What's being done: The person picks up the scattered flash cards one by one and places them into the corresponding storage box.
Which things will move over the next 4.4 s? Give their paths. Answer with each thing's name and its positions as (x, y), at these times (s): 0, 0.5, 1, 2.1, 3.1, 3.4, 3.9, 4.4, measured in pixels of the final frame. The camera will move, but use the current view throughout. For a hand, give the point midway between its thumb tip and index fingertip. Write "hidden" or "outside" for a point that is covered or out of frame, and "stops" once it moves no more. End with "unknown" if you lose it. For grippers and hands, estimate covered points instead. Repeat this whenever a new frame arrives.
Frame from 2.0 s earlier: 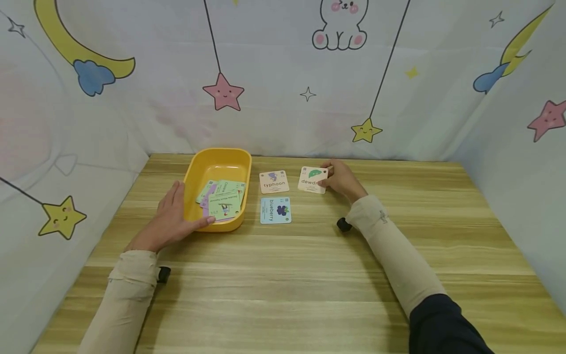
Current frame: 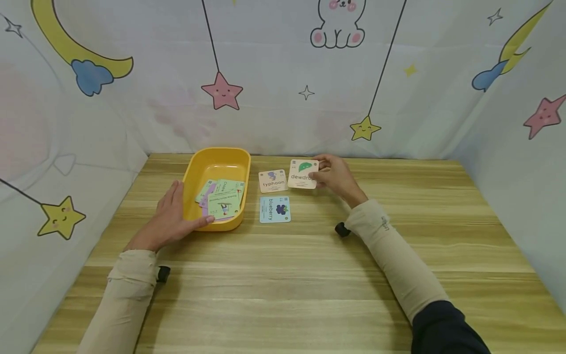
peach dewdrop flash card: (303, 174) (293, 172) (281, 170) (256, 168) (241, 173) (235, 175) (232, 178) (228, 178)
right hand: (305, 168) (295, 165) (283, 164) (259, 163) (243, 166) (239, 168) (234, 172) (231, 172)

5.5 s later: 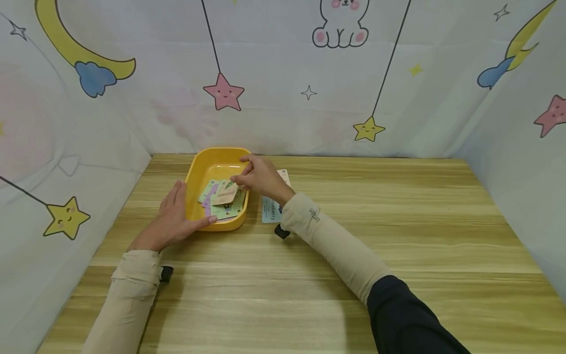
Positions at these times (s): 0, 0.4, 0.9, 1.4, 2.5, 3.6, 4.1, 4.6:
right hand: (232, 170) (233, 171) (245, 171) (264, 173) (279, 205) (279, 204) stops

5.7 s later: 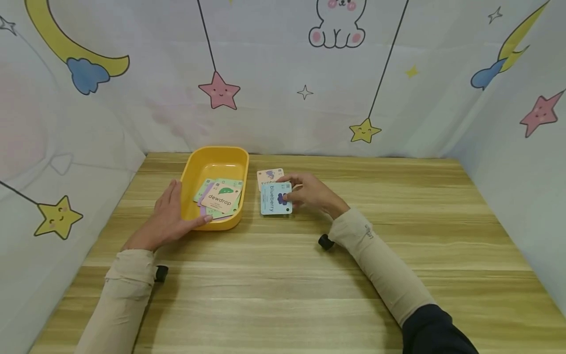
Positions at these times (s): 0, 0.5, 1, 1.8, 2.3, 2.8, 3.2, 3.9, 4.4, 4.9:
blue blueberry flash card: (277, 198) (278, 192) (277, 186) (271, 178) (267, 176) (262, 175) (259, 175) (246, 176) (238, 178) (231, 181)
right hand: (276, 192) (278, 185) (277, 179) (272, 171) (267, 168) (263, 167) (259, 167) (246, 168) (238, 170) (231, 173)

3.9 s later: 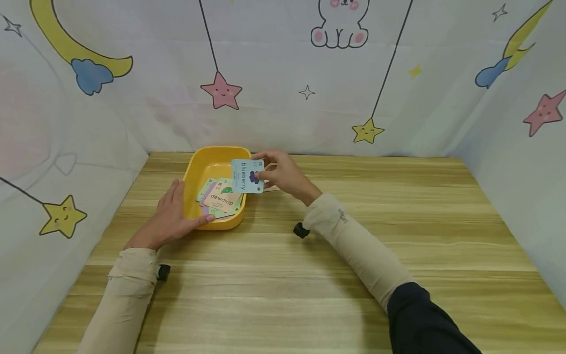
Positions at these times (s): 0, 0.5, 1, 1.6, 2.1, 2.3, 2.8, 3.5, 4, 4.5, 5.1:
blue blueberry flash card: (249, 176) (240, 178) (233, 181) (229, 182) (229, 184) (224, 195) (221, 203) stops
right hand: (248, 168) (240, 170) (233, 173) (228, 175) (228, 173) (228, 174) (230, 175) (256, 170) (273, 167) stops

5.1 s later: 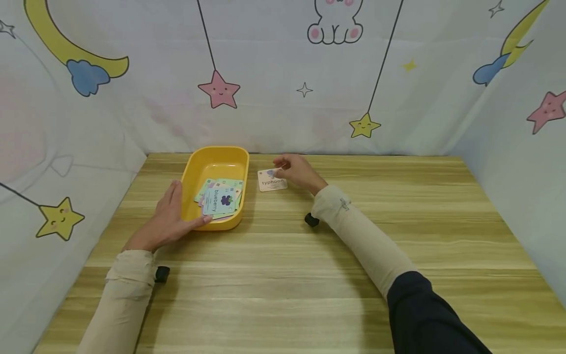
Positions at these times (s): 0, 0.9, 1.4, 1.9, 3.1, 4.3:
right hand: (270, 169) (268, 178) (268, 179) (269, 179) (275, 179) (277, 169)

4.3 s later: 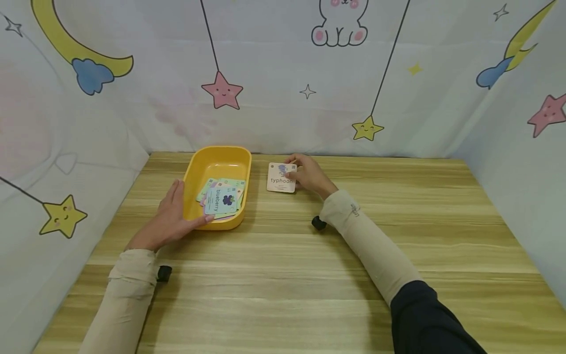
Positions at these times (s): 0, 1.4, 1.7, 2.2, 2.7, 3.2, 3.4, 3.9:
peach typhoon flash card: (282, 178) (273, 169) (268, 168) (264, 168) (253, 169) (240, 173) (237, 175) (233, 179)
right hand: (280, 170) (271, 161) (266, 160) (260, 160) (252, 161) (239, 165) (237, 167) (233, 171)

